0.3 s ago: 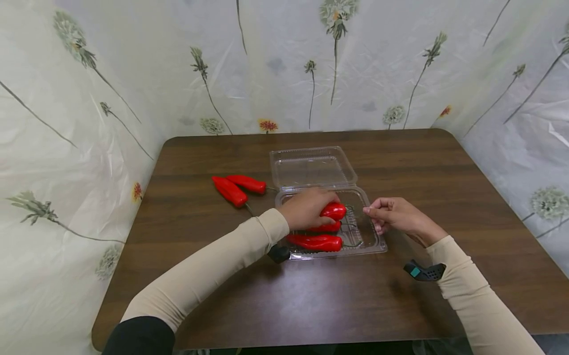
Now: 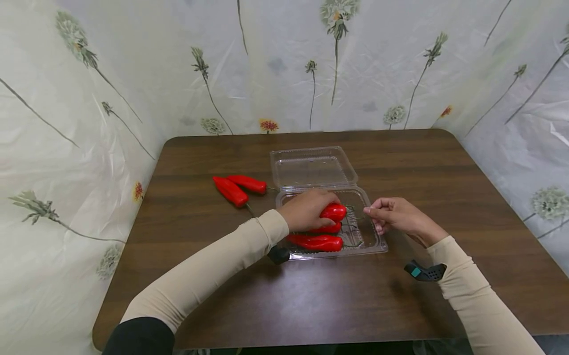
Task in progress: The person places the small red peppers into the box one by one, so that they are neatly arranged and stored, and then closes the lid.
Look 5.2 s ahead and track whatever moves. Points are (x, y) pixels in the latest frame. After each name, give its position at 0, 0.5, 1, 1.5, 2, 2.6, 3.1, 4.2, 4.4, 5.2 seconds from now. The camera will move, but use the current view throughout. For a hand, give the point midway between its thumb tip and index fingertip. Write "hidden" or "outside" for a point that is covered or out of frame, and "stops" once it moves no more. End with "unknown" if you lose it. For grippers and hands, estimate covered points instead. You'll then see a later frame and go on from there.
red pepper: (231, 191) (231, 191) (231, 191) (231, 191) (232, 193) (232, 197) (228, 197) (244, 192) (251, 193) (297, 211)
left hand: (345, 215) (337, 207) (312, 192) (277, 188) (253, 192) (255, 198) (252, 197) (269, 192) (274, 194) (316, 212)

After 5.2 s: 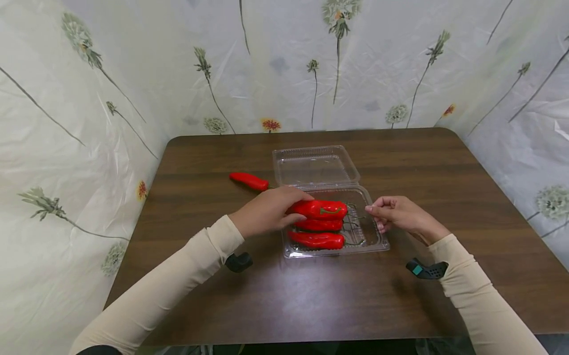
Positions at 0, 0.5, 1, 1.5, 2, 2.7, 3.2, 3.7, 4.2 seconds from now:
red pepper: (299, 209) (321, 223) (325, 227) (323, 226) (321, 224) stops
left hand: (318, 210) (340, 222) (343, 226) (341, 226) (334, 221) (312, 208) (287, 190) (275, 184) (274, 187)

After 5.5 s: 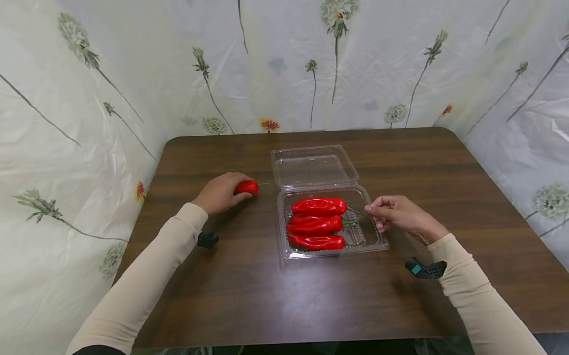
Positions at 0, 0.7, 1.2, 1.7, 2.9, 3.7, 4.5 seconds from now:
red pepper: (239, 187) (257, 184) (299, 209) (328, 233) (331, 239) (324, 241) (324, 241)
left hand: (263, 188) (281, 187) (321, 211) (349, 232) (354, 238) (339, 224) (290, 177)
right hand: (376, 211) (376, 211) (376, 211) (376, 211) (376, 211) (376, 211) (392, 230)

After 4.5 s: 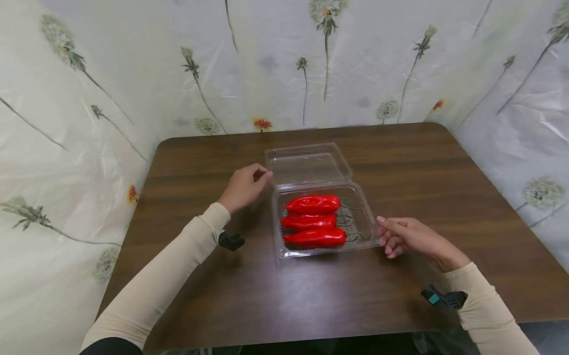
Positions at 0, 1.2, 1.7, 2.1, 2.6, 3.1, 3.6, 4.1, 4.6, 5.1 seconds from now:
clear plastic box with hinged lid: (317, 198) (317, 198) (319, 197) (319, 194) (318, 192) (321, 194) (330, 210) (329, 214) stops
left hand: (283, 176) (281, 171) (282, 167) (280, 163) (278, 166) (280, 180) (286, 199) (286, 208) (286, 211) (279, 208)
right hand: (385, 226) (387, 243) (386, 244) (386, 243) (387, 242) (387, 241) (385, 243) (390, 239) (385, 247) (383, 248)

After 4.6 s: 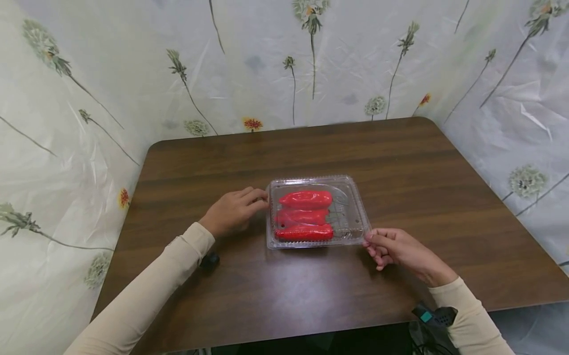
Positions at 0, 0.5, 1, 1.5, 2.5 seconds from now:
left hand: (277, 208) (269, 206) (278, 239) (283, 249) (283, 249)

